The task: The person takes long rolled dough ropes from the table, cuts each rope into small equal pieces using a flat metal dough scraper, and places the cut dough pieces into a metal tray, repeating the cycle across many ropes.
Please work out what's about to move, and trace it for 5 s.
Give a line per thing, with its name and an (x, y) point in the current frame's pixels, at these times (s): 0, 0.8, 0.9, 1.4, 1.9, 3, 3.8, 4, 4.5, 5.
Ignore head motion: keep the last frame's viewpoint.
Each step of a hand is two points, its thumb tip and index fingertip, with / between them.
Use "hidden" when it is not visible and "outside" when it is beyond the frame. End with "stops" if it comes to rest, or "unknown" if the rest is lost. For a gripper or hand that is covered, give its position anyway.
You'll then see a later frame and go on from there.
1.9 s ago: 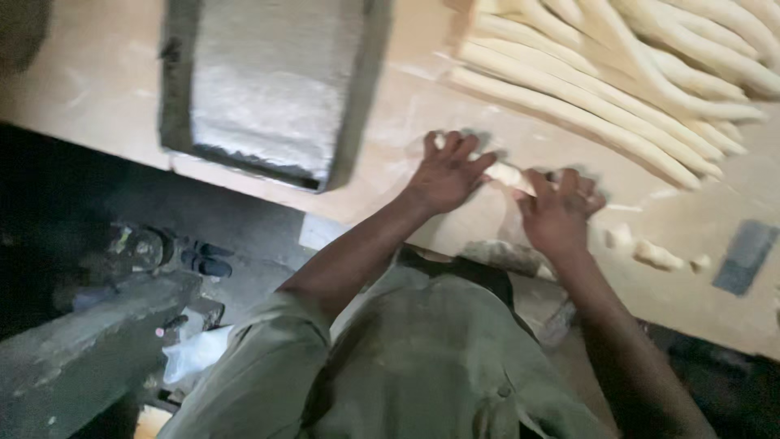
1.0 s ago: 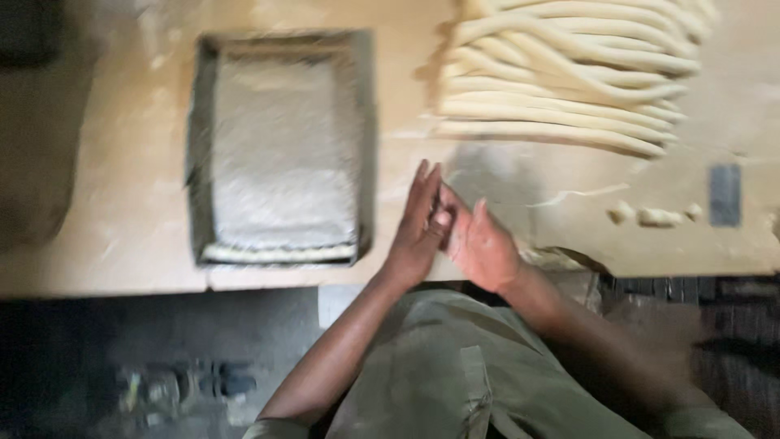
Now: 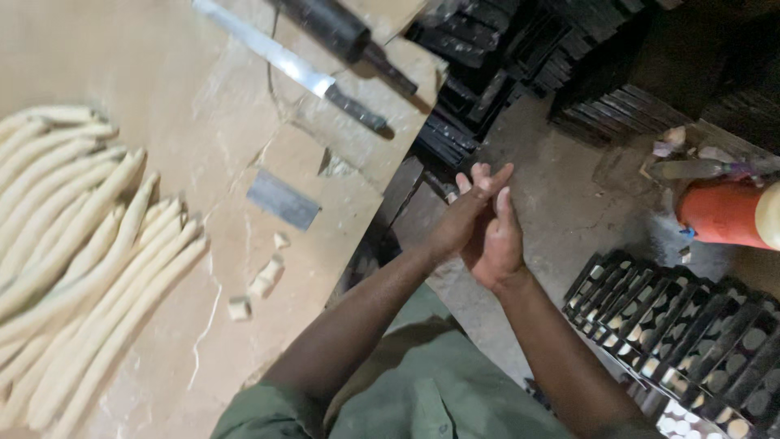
short clump of cut dough pieces: (258, 287) (258, 287) (258, 287) (258, 287) (258, 287) (195, 366) outside outside stops
long dough rope: (122, 332) (122, 332) (122, 332) (122, 332) (122, 332) (122, 332) (122, 332) (123, 327) (200, 359) (168, 327)
left hand: (484, 180)/(505, 163) (471, 167)/(485, 159) (480, 155)/(488, 141) (496, 158)/(497, 144) (550, 138)/(547, 128) (208, 375)/(203, 366) outside outside (224, 412)/(182, 415) (127, 347)/(74, 341)
right hand: (507, 192)/(474, 169) (504, 165)/(477, 152) (501, 163)/(467, 154) (514, 148)/(480, 144) (529, 158)/(522, 118) (218, 356)/(198, 355) (87, 437)/(60, 415) (159, 379)/(118, 356) (253, 378)/(217, 366) (153, 283)/(122, 245)

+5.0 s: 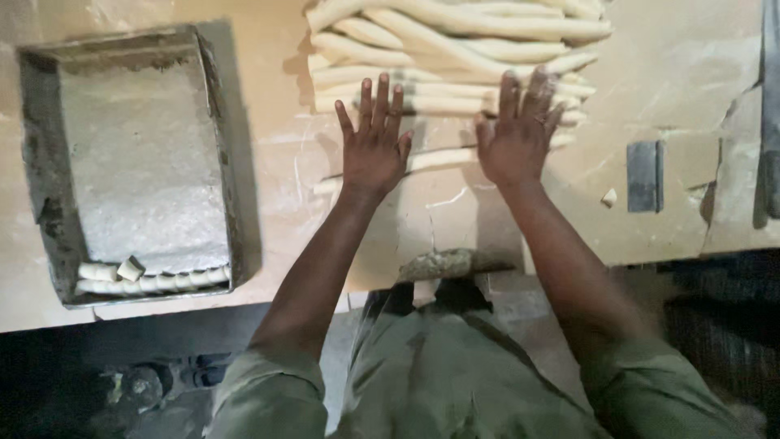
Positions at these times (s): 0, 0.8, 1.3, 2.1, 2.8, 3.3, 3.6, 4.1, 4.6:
flat metal dough scraper: (645, 176) (645, 176) (645, 176) (659, 151) (333, 225) (369, 216) (384, 219) (424, 220) (459, 219)
long dough rope: (441, 159) (444, 199) (440, 184) (446, 220) (436, 226) (433, 227) (434, 226) (448, 224) (442, 225)
left hand: (407, 137)/(394, 91) (380, 211)/(383, 170) (344, 167)/(316, 128) (405, 239)/(402, 207) (325, 237)/(323, 219) (348, 236)/(346, 206) (367, 238)/(368, 205) (405, 238)/(405, 205) (439, 237)/(441, 206)
right hand: (477, 121)/(511, 75) (478, 186)/(508, 149) (507, 143)/(544, 103) (640, 170)/(659, 170) (355, 250)/(357, 219) (383, 238)/(388, 208) (404, 252)/(412, 207) (440, 247)/(447, 212) (472, 246)/(482, 203)

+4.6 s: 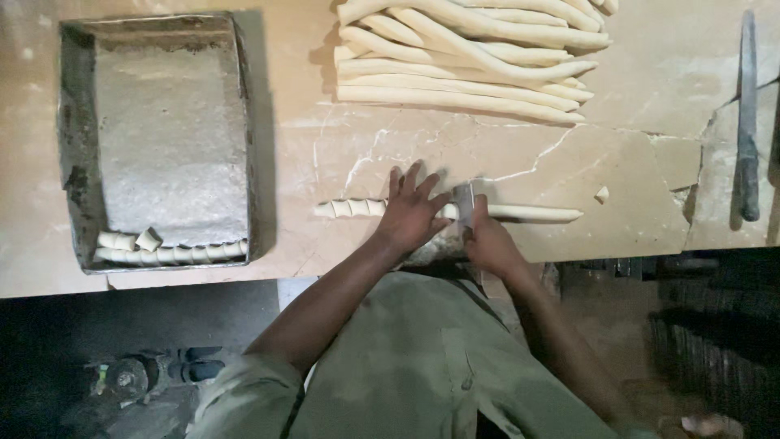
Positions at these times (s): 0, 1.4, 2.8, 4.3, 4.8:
flat metal dough scraper: (464, 206) (582, 211) hidden hidden hidden
long dough rope: (448, 211) (465, 210) (459, 206) (244, 203) (179, 224)
small dough scrap ball: (602, 194) (602, 194) (639, 97) hidden hidden
left hand: (444, 225)/(447, 197) (527, 229)/(528, 206) (606, 113)/(611, 87) (239, 222)/(233, 196) (157, 238)/(144, 219)
right hand: (474, 235)/(485, 195) (562, 235)/(581, 210) (624, 105)/(632, 91) (298, 213)/(297, 196) (256, 221)/(241, 207)

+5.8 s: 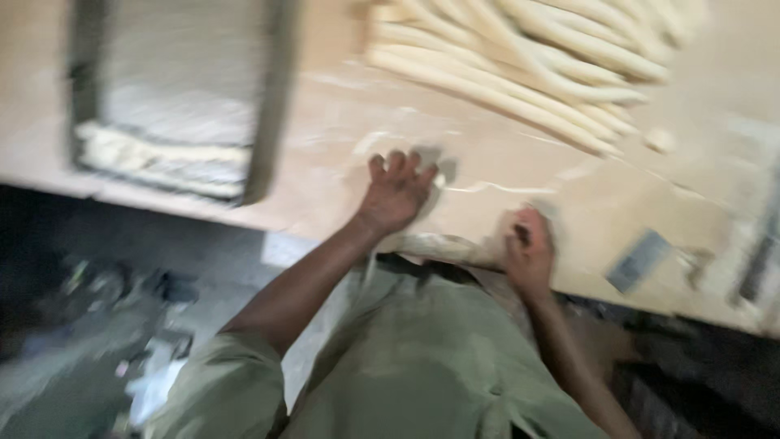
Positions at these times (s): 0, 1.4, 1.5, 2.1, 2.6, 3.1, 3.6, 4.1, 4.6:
flat metal dough scraper: (637, 261) (637, 261) (637, 261) (637, 261) (637, 261) (637, 261) (633, 247) (361, 181) (388, 177)
long dough rope: (494, 98) (462, 201) (459, 219) (463, 191) (475, 156) (472, 222) (466, 206) (452, 202) (449, 202)
short clump of cut dough pieces: (429, 179) (190, 170) stops
left hand: (424, 191)/(432, 168) (412, 238)/(422, 201) (423, 251)/(435, 214) (424, 197)/(437, 158) (392, 105)/(391, 59) (367, 236)/(360, 198) (395, 202)/(405, 177) (334, 191)/(336, 172) (354, 191)/(360, 168)
right hand: (510, 231)/(524, 208) (471, 253)/(484, 221) (464, 254)/(475, 219) (434, 202)/(444, 168) (524, 120)/(574, 97) (538, 272)/(564, 242) (625, 255)/(622, 251) (360, 216)/(374, 183) (384, 202)/(398, 174)

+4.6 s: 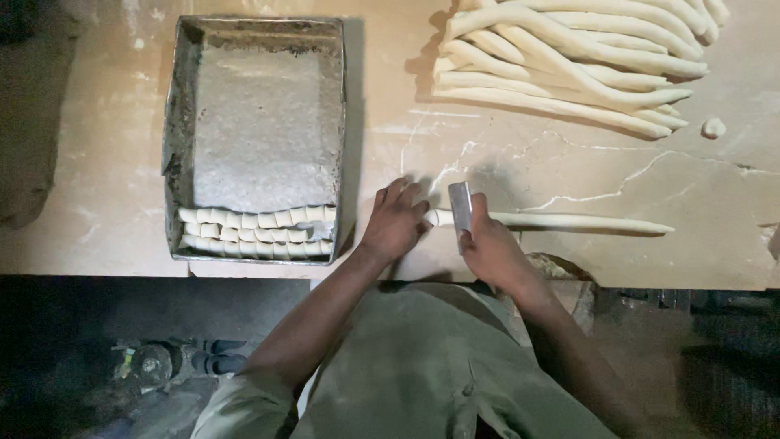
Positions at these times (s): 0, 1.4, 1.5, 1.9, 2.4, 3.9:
flat metal dough scraper: (461, 210) (542, 221) (569, 217) (577, 221) (612, 226) hidden
left hand: (427, 228)/(429, 206) (520, 237)/(522, 208) (524, 237)/(525, 210) (553, 239)/(557, 212) (589, 243)/(592, 221) (696, 184)/(701, 160)
right hand: (460, 233)/(469, 205) (548, 244)/(561, 211) (564, 241)/(574, 213) (595, 253)/(597, 229) (621, 252)/(635, 230) (723, 166)/(723, 158)

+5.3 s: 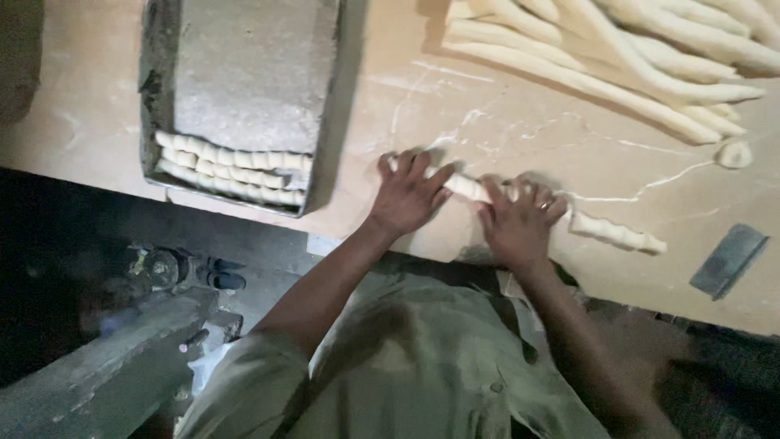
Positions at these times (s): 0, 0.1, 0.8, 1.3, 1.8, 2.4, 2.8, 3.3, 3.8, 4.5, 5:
long dough rope: (475, 189) (457, 174) (239, 142) stops
long dough rope: (585, 83) (585, 83) (585, 83) (585, 83) (585, 83) (585, 83) (579, 84) (536, 175) (540, 153) (537, 181) (534, 222)
short clump of cut dough pieces: (618, 234) (618, 234) (618, 234) (618, 234) (555, 218) (172, 111) (177, 111) (177, 111) (177, 111) (177, 111) hidden
left hand: (449, 194)/(454, 164) (439, 180)/(447, 152) (224, 152)/(217, 128) (482, 214)/(500, 182) (526, 223)/(537, 211) (189, 121)/(196, 105) (424, 109)/(448, 73) (472, 228)/(488, 182) (516, 106)/(531, 55) (443, 140)/(437, 91) (422, 233)/(417, 193)
right hand: (482, 212)/(489, 181) (468, 192)/(477, 167) (296, 191)/(302, 150) (527, 257)/(529, 242) (557, 234)/(559, 213) (317, 189)/(306, 176) (523, 121)/(557, 71) (547, 228)/(556, 205) (584, 107)/(636, 59) (610, 160)/(657, 130) (581, 275)/(618, 241)

